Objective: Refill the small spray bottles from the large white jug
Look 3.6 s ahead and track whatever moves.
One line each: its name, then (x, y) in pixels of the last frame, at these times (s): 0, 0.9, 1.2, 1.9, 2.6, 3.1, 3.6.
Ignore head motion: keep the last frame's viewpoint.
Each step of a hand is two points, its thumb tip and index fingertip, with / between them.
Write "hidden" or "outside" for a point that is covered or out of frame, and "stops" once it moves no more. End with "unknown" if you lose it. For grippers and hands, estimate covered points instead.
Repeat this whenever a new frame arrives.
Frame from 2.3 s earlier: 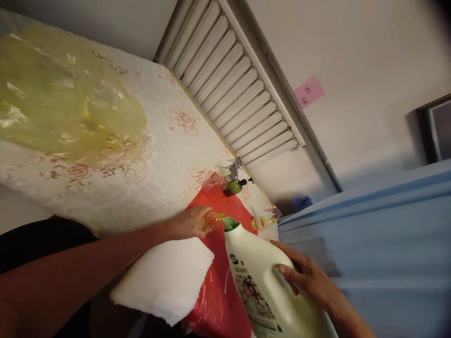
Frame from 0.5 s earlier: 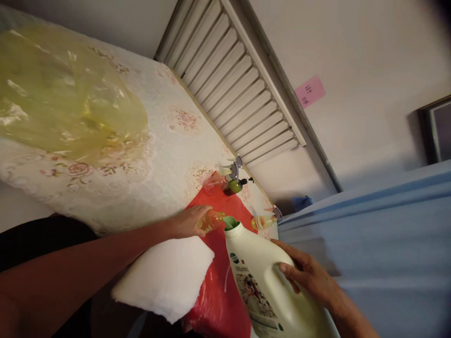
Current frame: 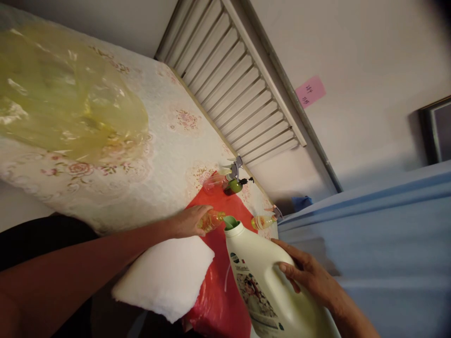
large white jug with green spout: (268, 280) (268, 280) (268, 281) (269, 281) (269, 281) (266, 281) (258, 278)

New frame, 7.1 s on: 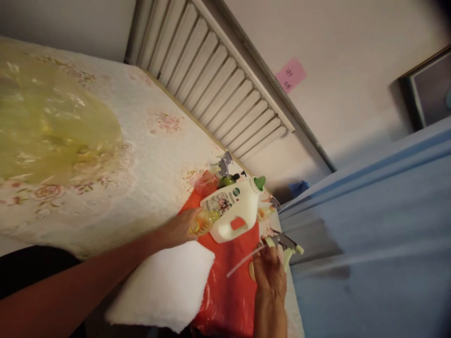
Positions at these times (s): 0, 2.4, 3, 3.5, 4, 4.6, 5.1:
clear yellow spray bottle: hidden (202, 222) (202, 222) (203, 222) (204, 228) (198, 237) (198, 235)
grey and yellow trigger spray head with tube: (280, 242) (222, 215) (223, 221) (223, 215) (236, 211) (240, 212) (234, 206)
right hand: (272, 245)/(271, 240) (215, 221)/(217, 215) (213, 225)/(216, 209) (215, 218)/(216, 210) (223, 212)/(222, 206) (231, 214)/(230, 206) (227, 213)/(226, 206)

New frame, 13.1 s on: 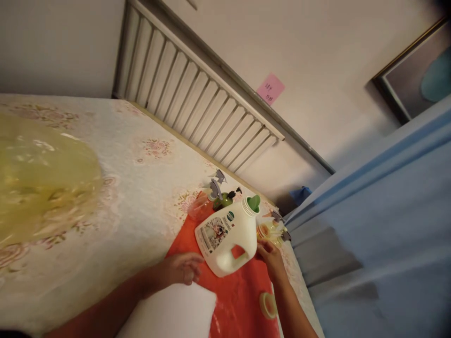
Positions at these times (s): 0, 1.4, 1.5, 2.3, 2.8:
right hand: (255, 244)/(256, 242) (243, 199)/(243, 197) (239, 196)/(239, 194) (235, 194)/(235, 195) unknown

